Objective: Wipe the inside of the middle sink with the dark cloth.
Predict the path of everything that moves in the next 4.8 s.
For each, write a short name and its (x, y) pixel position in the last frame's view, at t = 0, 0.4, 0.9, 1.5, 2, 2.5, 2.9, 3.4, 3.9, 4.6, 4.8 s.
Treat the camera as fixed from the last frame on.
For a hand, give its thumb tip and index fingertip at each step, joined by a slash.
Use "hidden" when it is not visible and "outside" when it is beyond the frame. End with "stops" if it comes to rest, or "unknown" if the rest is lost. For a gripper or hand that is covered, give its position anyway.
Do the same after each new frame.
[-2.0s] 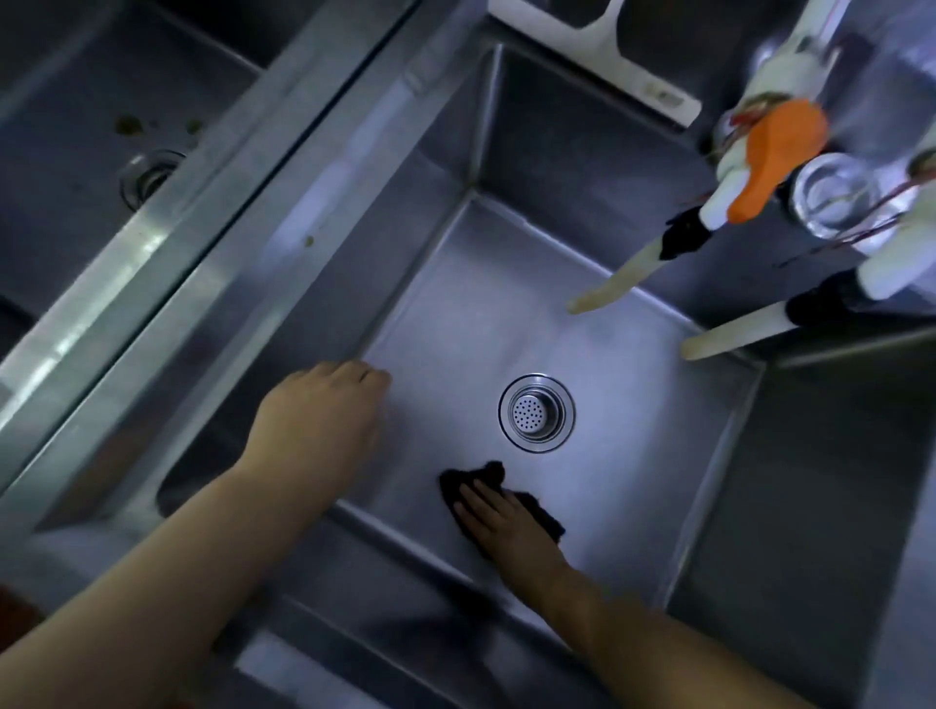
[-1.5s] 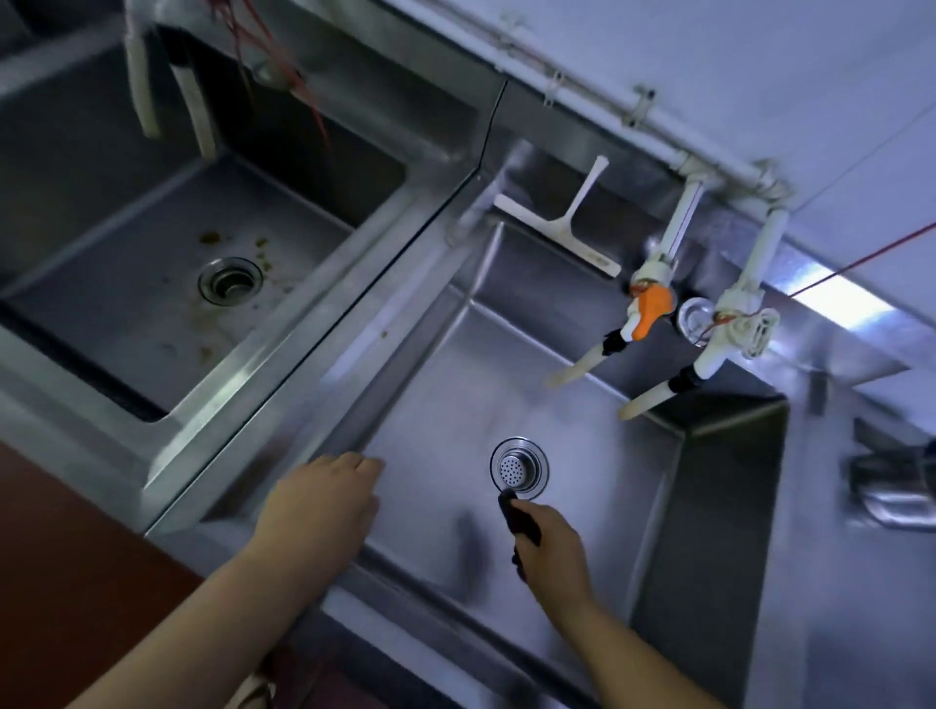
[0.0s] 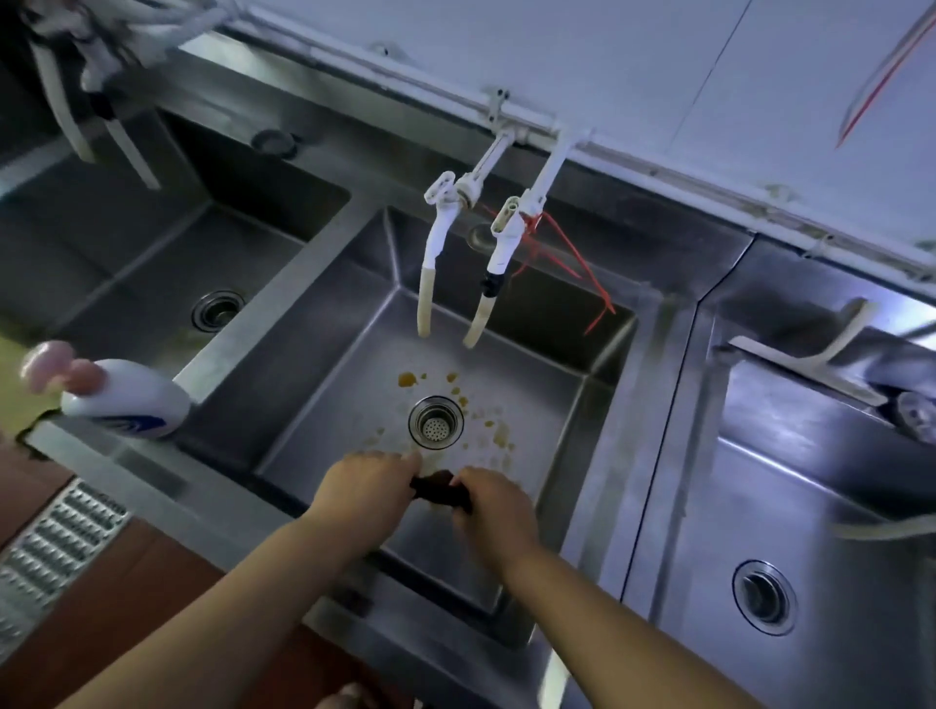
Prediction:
dark brown cloth: (440, 491) (444, 507) (450, 506) (498, 477) (487, 512) (520, 447) (546, 395) (470, 473) (498, 401) (397, 373) (412, 386)
left hand: (415, 476)/(411, 471) (408, 493)/(416, 494) (417, 466)/(434, 449) (371, 437)/(382, 429) (373, 424)/(379, 420) (381, 428)/(392, 405) (377, 420)/(384, 406) (369, 416)/(377, 407) (375, 414)/(380, 406) (352, 404)/(358, 398) (351, 406)/(356, 397)
right hand: (458, 503)/(452, 498) (477, 522)/(467, 512) (493, 524)/(494, 500) (474, 457)/(522, 469) (453, 504)/(506, 499) (495, 435)/(536, 429) (522, 383)/(553, 367) (440, 475)/(473, 455) (475, 400)/(508, 387) (368, 385)/(384, 353) (389, 401)/(400, 367)

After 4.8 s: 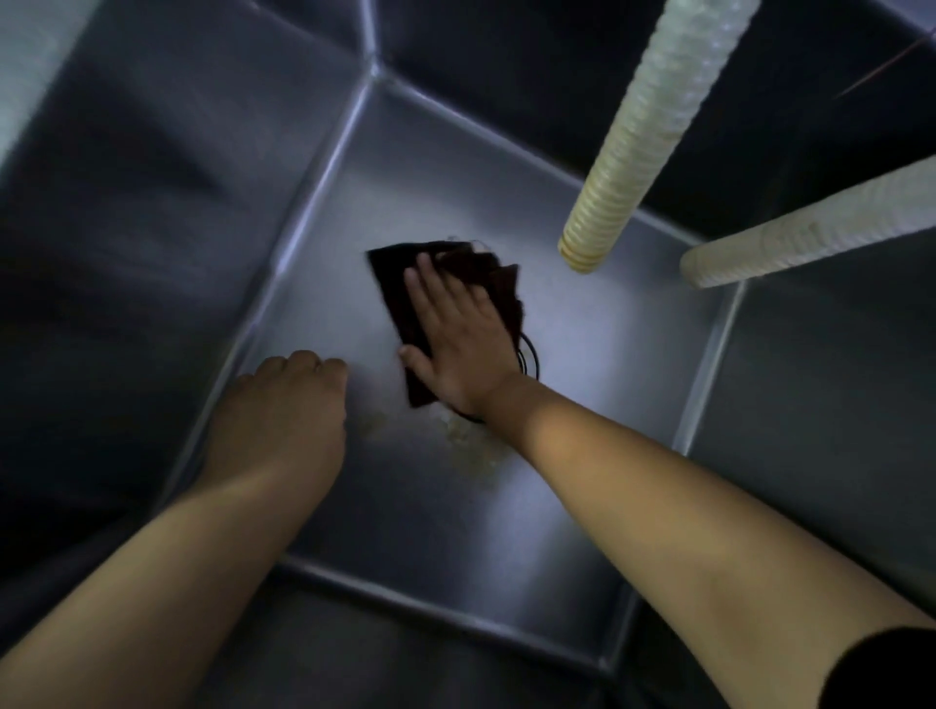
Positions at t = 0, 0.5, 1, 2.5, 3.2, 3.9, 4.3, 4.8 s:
dark brown cloth: (445, 310) (622, 298) (420, 150) (287, 407) (411, 436) (517, 458) (609, 423) (383, 488)
left hand: (336, 389)/(342, 360) (337, 379)/(343, 355) (305, 357)/(325, 345) (107, 575)/(140, 531) (295, 440)/(299, 419) (314, 420)/(321, 331) (308, 448)/(319, 336) (311, 414)/(321, 328)
right hand: (404, 344)/(417, 271) (583, 271)/(652, 253) (366, 169)/(408, 100) (239, 472)/(235, 390) (395, 496)/(369, 424) (484, 501)/(485, 428) (551, 438)/(589, 381) (346, 558)/(340, 483)

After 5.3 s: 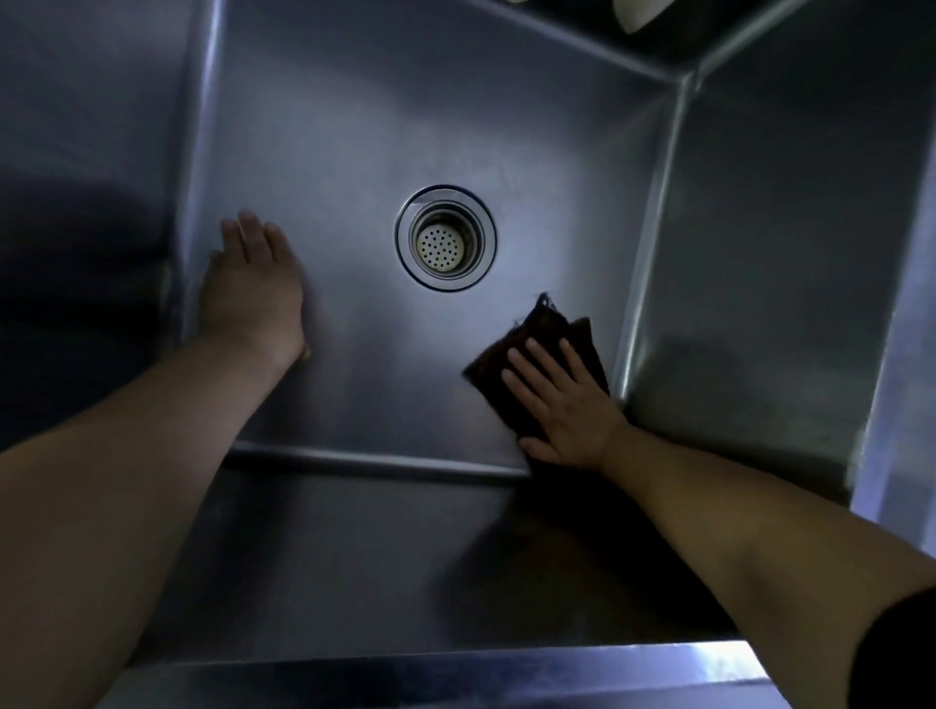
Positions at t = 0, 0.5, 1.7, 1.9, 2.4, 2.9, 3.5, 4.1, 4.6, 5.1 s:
dark brown cloth: (541, 374) (483, 257) (475, 239) (474, 242) (474, 247) (479, 246) (475, 249) (534, 272) (402, 155) (399, 350)
left hand: (300, 355)/(262, 223) (294, 336)/(266, 218) (291, 329)/(266, 217) (343, 301)/(379, 218) (383, 285)/(425, 223) (387, 295)/(423, 229) (381, 294)/(425, 230) (383, 319)/(360, 181) (284, 272)/(266, 219) (215, 262)/(223, 234)
right hand: (523, 432)/(513, 366) (432, 283)/(452, 241) (418, 268)/(452, 260) (418, 262)/(452, 271) (414, 254)/(418, 248) (428, 266)/(439, 246) (424, 249)/(444, 264) (484, 295)/(509, 236) (368, 189)/(355, 121) (393, 410)/(357, 354)

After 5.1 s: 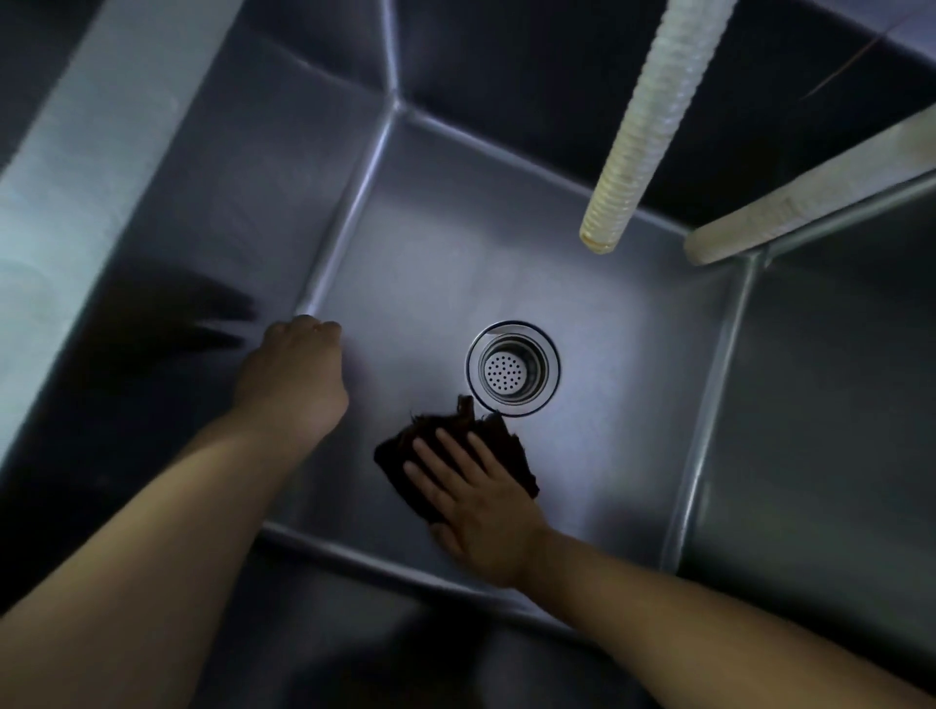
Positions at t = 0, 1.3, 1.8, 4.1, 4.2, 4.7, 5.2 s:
dark brown cloth: (453, 465) (574, 429) (471, 489) (611, 544) (619, 535) (625, 370) (560, 504)
left hand: (319, 371)/(330, 347) (342, 351)/(355, 326) (412, 412)/(419, 364) (422, 486)/(436, 381) (420, 485)/(437, 380) (407, 485)/(432, 381) (414, 512)/(410, 481)
right hand: (437, 525)/(414, 462) (522, 446)/(551, 393) (445, 551)/(428, 485) (596, 500)/(636, 556) (603, 479)/(640, 532) (574, 375)/(606, 327) (553, 534)/(501, 490)

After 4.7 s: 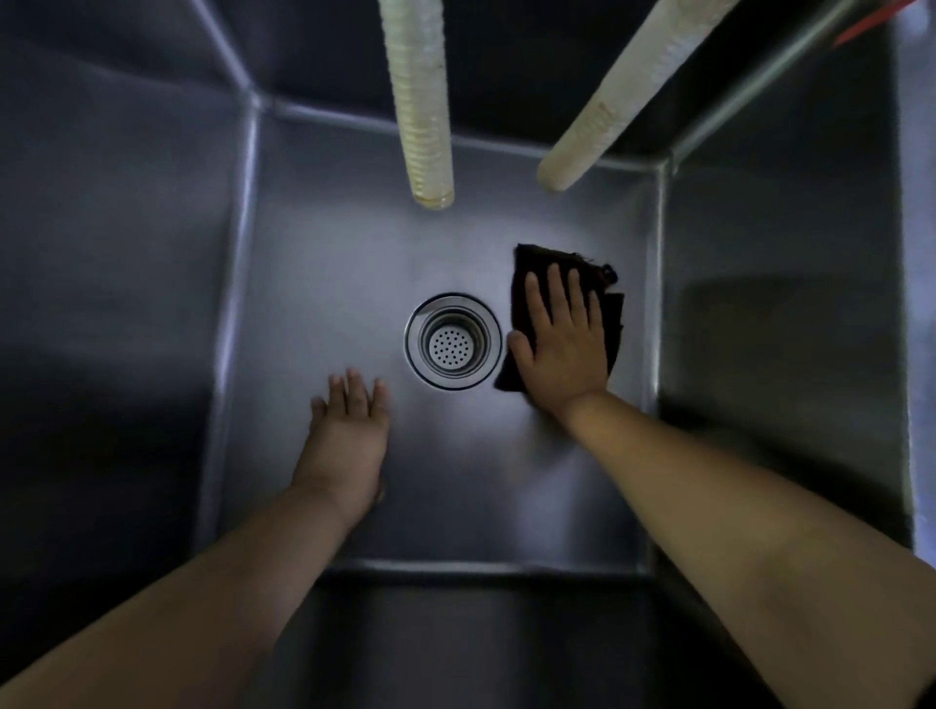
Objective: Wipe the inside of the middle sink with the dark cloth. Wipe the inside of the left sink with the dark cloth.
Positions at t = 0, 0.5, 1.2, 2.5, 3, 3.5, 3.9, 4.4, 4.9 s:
dark brown cloth: (562, 313) (527, 459) hidden hidden hidden outside outside outside outside
left hand: (377, 482)/(374, 374) (368, 509)/(363, 479) unknown
right hand: (514, 330)/(533, 275) (528, 489)/(467, 462) unknown

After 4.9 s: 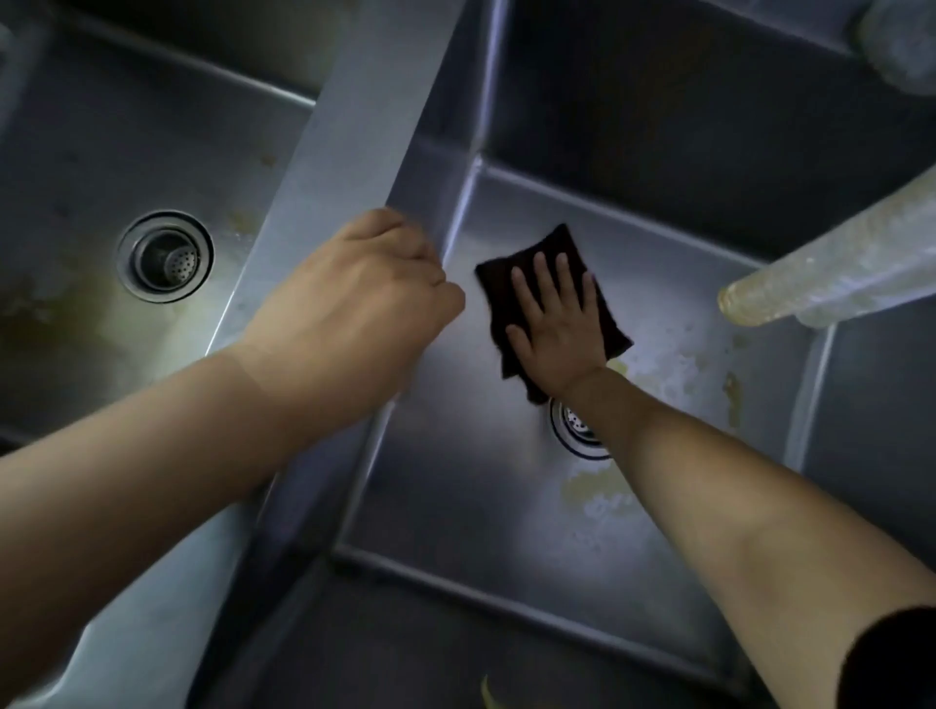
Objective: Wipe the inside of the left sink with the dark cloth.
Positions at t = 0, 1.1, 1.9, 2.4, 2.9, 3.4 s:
dark brown cloth: (550, 307) (514, 254) (764, 361) (703, 479) (651, 345) (688, 421)
left hand: (398, 319)/(423, 321) (406, 308)/(418, 323) (481, 418)/(508, 379) (466, 446)/(493, 371) stops
right hand: (513, 327)/(519, 270) (468, 269)/(471, 212) (725, 337)/(766, 301) (662, 471)/(699, 434) (607, 343)/(636, 298) (648, 422)/(666, 372)

